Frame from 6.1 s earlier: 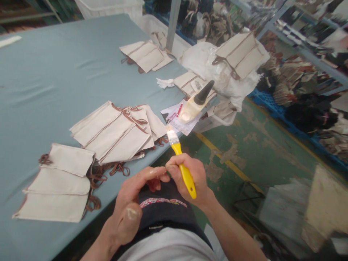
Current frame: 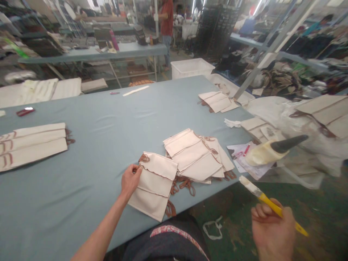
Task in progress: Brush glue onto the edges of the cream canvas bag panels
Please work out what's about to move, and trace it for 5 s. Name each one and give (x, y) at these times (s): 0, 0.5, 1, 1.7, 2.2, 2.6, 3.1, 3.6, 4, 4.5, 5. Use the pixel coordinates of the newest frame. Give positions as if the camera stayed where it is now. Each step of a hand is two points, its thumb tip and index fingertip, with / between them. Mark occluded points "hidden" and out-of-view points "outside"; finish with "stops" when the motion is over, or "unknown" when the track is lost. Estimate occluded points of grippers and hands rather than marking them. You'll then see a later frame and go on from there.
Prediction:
yellow-handled paintbrush: (268, 202) (266, 193) (246, 167) (314, 207) (345, 201) (320, 188) outside outside outside outside outside
cream canvas bag with brown lining: (153, 185) (162, 186) (210, 214) (237, 208) (247, 207) (238, 220) (296, 259) (272, 244) (247, 239) (218, 237) (224, 249)
left hand: (142, 165)/(140, 166) (157, 183)/(150, 188) (203, 252)/(184, 237) (197, 214)/(200, 200) (215, 213)/(210, 223) (226, 218)/(208, 224) (279, 238)/(268, 250) (260, 245)/outside (238, 243)/outside (215, 241)/outside (227, 256)/outside
right hand: (276, 202)/(270, 203) (280, 192)/(264, 189) (234, 174)/(225, 163) (300, 199)/(278, 189) outside/(291, 178) (331, 182)/(285, 172) outside outside outside outside outside

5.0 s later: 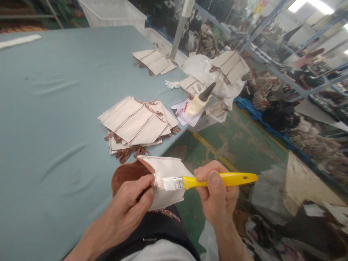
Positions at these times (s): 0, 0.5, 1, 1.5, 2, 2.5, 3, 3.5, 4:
yellow-handled paintbrush: (204, 181) (264, 172) (297, 181) (285, 185) (293, 187) (295, 195) (268, 170) (263, 164) (262, 159)
cream canvas bag with brown lining: (155, 183) (216, 186) (238, 182) (234, 185) (233, 189) (233, 189) (204, 166) (208, 170) (205, 166)
left hand: (156, 186)/(154, 203) (210, 185)/(205, 195) (243, 179)/(230, 186) (241, 179)/(228, 180) (240, 178)/(225, 177) (239, 179)/(224, 180) (213, 179)/(214, 191) (209, 176)/(213, 185) (209, 177)/(214, 186)
right hand: (207, 168)/(196, 182) (278, 163)/(257, 171) (303, 177)/(277, 180) (284, 183)/(267, 182) (287, 190)/(275, 189) (289, 192)/(272, 191) (271, 164)/(257, 170) (262, 158)/(250, 166) (270, 149)/(254, 162)

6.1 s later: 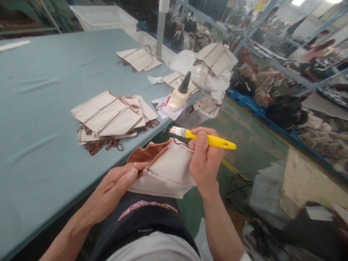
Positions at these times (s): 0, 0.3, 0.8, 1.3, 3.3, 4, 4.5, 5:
yellow-handled paintbrush: (201, 138) (198, 134) (224, 148) (195, 182) hidden (189, 176) (184, 150) (203, 142)
cream canvas bag with brown lining: (166, 169) (168, 165) (169, 180) (160, 180) (172, 181) (168, 180) (167, 179) (175, 165)
left hand: (142, 168)/(154, 169) (152, 171)/(157, 174) (157, 177)/(159, 192) (143, 178)/(146, 189) (166, 165)/(169, 164) (164, 165)/(166, 163) (167, 165)/(170, 163) (160, 174)/(162, 180)
right hand: (203, 131)/(191, 134) (199, 128)/(191, 132) (231, 141)/(214, 145) (195, 173)/(181, 184) unknown

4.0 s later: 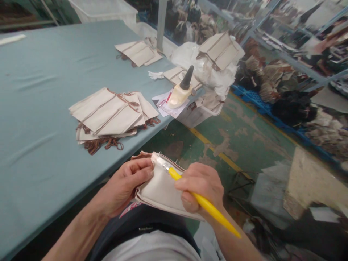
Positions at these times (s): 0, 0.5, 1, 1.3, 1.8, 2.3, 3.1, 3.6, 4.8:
yellow-handled paintbrush: (188, 187) (183, 153) (204, 145) (195, 142) (198, 159) (202, 188) (189, 162) (179, 152) (196, 171)
cream canvas bag with brown lining: (164, 188) (164, 186) (173, 170) (171, 171) (163, 177) (162, 170) (154, 170) (159, 176) (166, 180)
left hand: (160, 173)/(163, 168) (163, 173)/(167, 168) (156, 181)/(159, 186) (159, 185)/(153, 201) (155, 182)/(151, 198) (154, 181)/(149, 194) (147, 178)/(144, 193) (154, 181)/(152, 193) (163, 174)/(159, 172)
right hand: (175, 189)/(170, 186) (180, 156)/(174, 151) (204, 141)/(196, 140) (198, 140)/(191, 140) unknown

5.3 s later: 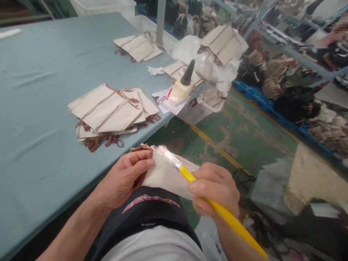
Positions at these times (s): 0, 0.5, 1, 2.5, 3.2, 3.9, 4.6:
yellow-handled paintbrush: (200, 188) (180, 175) (195, 165) (207, 155) (155, 157) (28, 173) outside
cream canvas bag with brown lining: (164, 174) (162, 177) (160, 169) (160, 160) (138, 161) (46, 170) outside
left hand: (161, 164)/(160, 160) (164, 166)/(160, 165) (161, 160)/(155, 173) (165, 151)/(165, 163) (127, 142)/(129, 157) (12, 148)/(63, 149) outside
right hand: (185, 201)/(178, 188) (172, 186)/(166, 181) (194, 168)/(185, 166) (198, 150)/(190, 154) (145, 156)/(142, 156) (3, 184)/(38, 168) outside

